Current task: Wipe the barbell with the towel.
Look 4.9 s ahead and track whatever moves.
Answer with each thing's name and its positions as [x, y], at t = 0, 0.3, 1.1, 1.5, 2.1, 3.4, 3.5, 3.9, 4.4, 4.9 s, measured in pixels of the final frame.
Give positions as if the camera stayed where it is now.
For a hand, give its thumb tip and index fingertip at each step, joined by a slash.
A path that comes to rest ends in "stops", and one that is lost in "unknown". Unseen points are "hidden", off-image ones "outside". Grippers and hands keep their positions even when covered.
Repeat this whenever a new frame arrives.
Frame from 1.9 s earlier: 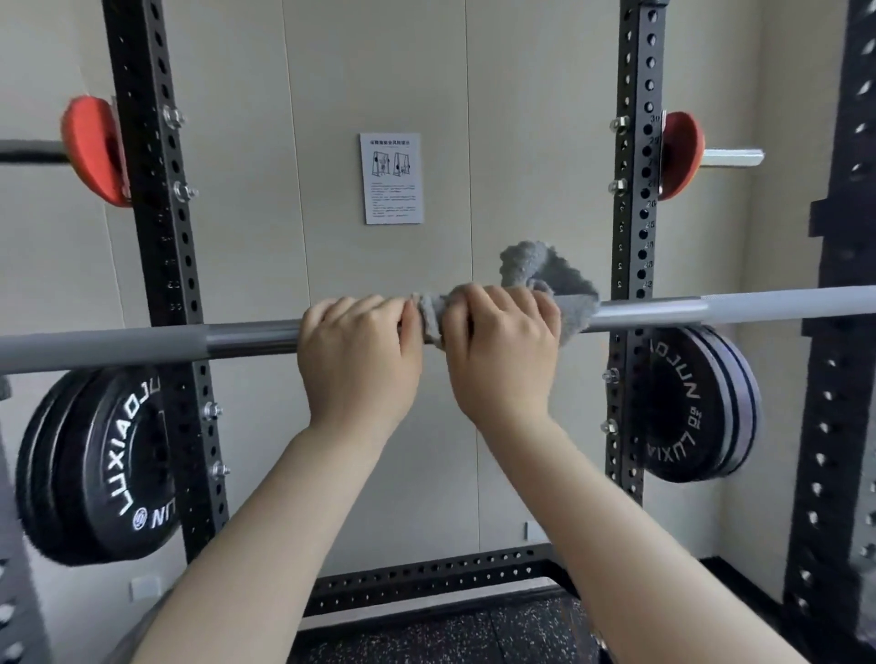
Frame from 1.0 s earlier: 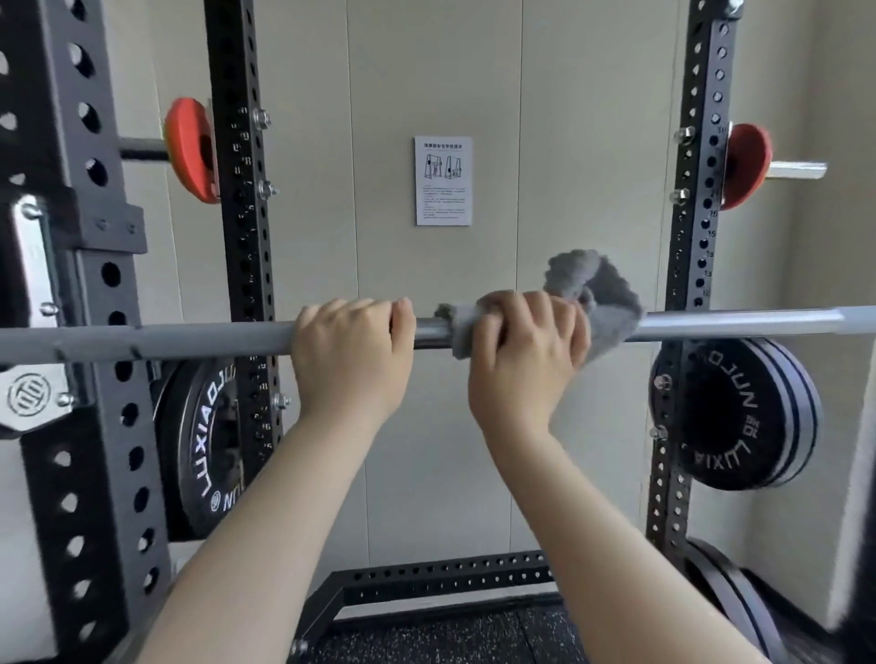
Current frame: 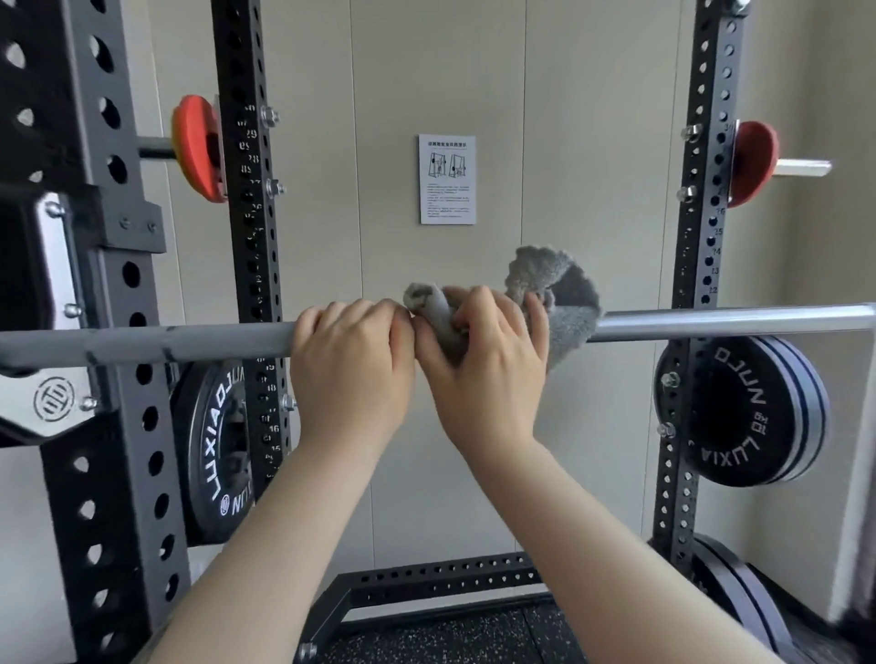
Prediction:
gray towel: [531, 298] [597, 293] [672, 292] [731, 301] [861, 301] outside outside outside outside outside
left hand: [393, 314]/[396, 347] [395, 310]/[397, 337] [501, 312]/[498, 334] [543, 312]/[530, 329] [664, 303]/[658, 317] [774, 298]/[754, 326] [827, 291]/[801, 324] [866, 292]/[850, 327] [851, 294]/[836, 326] [855, 331]/[836, 297]
right hand: [428, 312]/[454, 320] [518, 292]/[521, 320] [617, 305]/[607, 319] [642, 303]/[629, 325] [810, 300]/[808, 317] outside/[867, 310] outside/[873, 305] outside outside outside

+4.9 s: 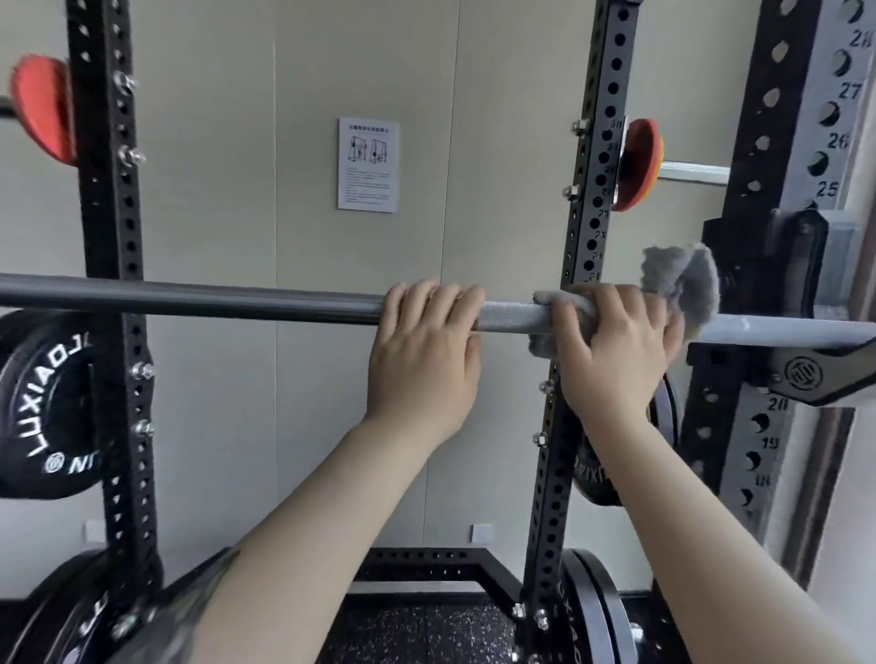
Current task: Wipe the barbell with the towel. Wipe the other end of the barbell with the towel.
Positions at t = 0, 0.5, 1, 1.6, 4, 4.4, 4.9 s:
gray towel: [654, 294] [607, 397] hidden hidden hidden hidden outside
left hand: [468, 332]/[472, 295] [444, 596]/[467, 535] unknown
right hand: [565, 294]/[576, 295] [593, 420]/[583, 425] unknown

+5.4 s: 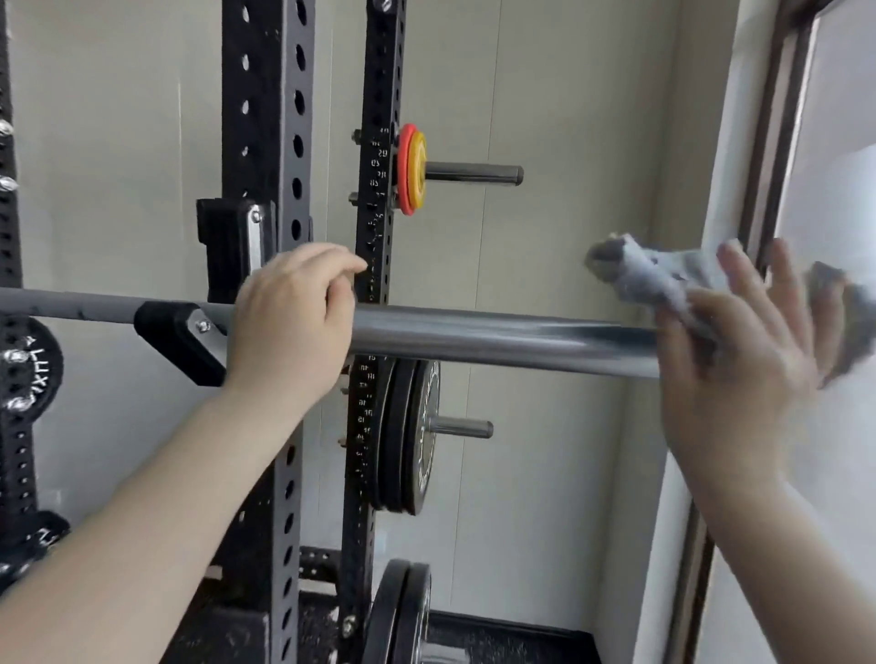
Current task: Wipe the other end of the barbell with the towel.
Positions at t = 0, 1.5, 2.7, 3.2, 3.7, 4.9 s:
gray towel: [698, 285] [536, 315] [551, 316] [625, 323] [730, 328] [612, 319]
left hand: [338, 273]/[363, 261] [327, 261]/[335, 288] [372, 300]/[384, 310] [370, 300]/[380, 306] [383, 305]/[383, 307] [396, 280]/[392, 297]
right hand: [681, 299]/[682, 299] [492, 341]/[480, 312] [501, 343]/[495, 308] [565, 300]/[558, 329] [670, 308]/[649, 326] [571, 305]/[564, 315]

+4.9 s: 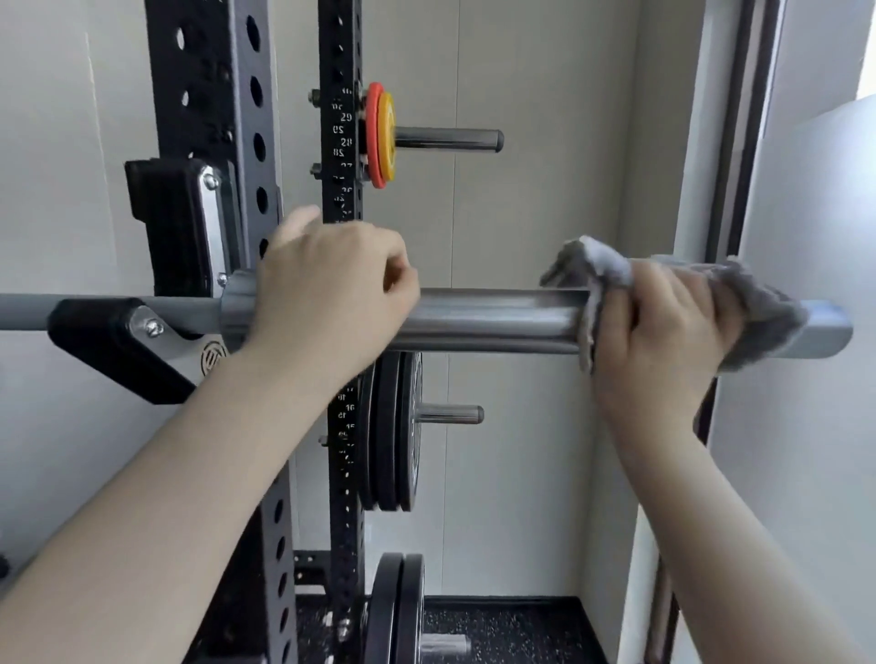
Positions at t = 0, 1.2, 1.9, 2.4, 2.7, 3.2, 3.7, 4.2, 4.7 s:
gray towel: [677, 290] [522, 320] [643, 269] outside [842, 250] [632, 269] [553, 531] [692, 264] [771, 276]
left hand: [407, 255]/[401, 277] [431, 284]/[431, 320] [430, 274]/[432, 310] [444, 262]/[434, 301] [434, 263]/[425, 311] [452, 293]/[446, 294] [461, 514]/[443, 421] [534, 266]/[523, 266] [530, 300]/[526, 292]
right hand: [625, 276]/[610, 288] [597, 325]/[596, 310] [649, 286]/[645, 269] outside/[831, 298] [846, 256]/[799, 274] [647, 325]/[643, 295] [600, 566]/[571, 521] [747, 291]/[728, 257] [814, 328]/[796, 288]

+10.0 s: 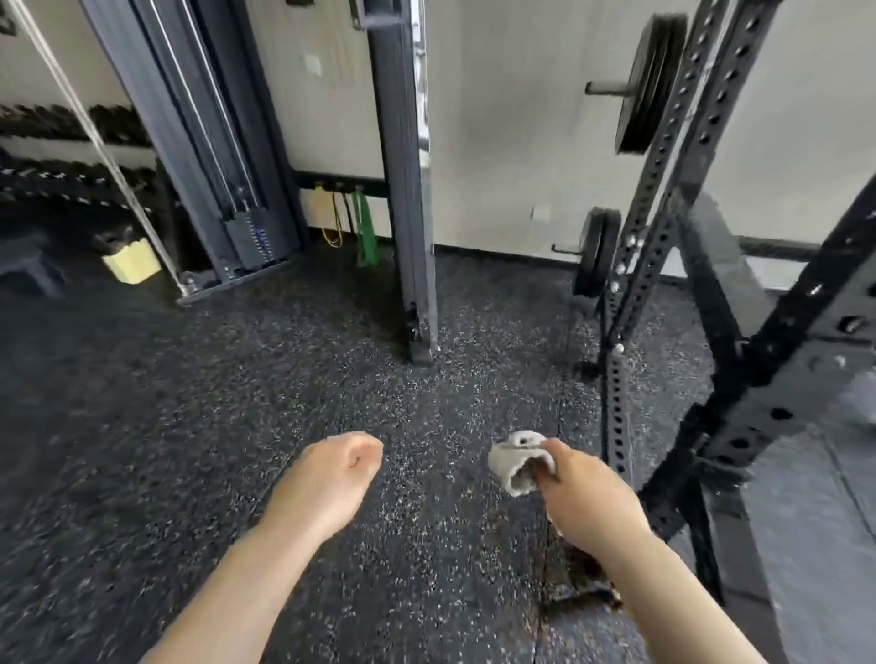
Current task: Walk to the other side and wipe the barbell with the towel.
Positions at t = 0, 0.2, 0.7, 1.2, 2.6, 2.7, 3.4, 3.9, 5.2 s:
gray towel: [519, 461] [486, 344] [531, 187] [586, 76] outside outside outside outside outside
left hand: [375, 442]/[385, 441] [378, 328]/[388, 333] [457, 200]/[459, 201] [538, 45]/[545, 50] outside outside outside outside outside
right hand: [547, 468]/[533, 456] [503, 339]/[497, 336] [539, 195]/[538, 183] [593, 77]/[593, 69] outside outside outside outside outside

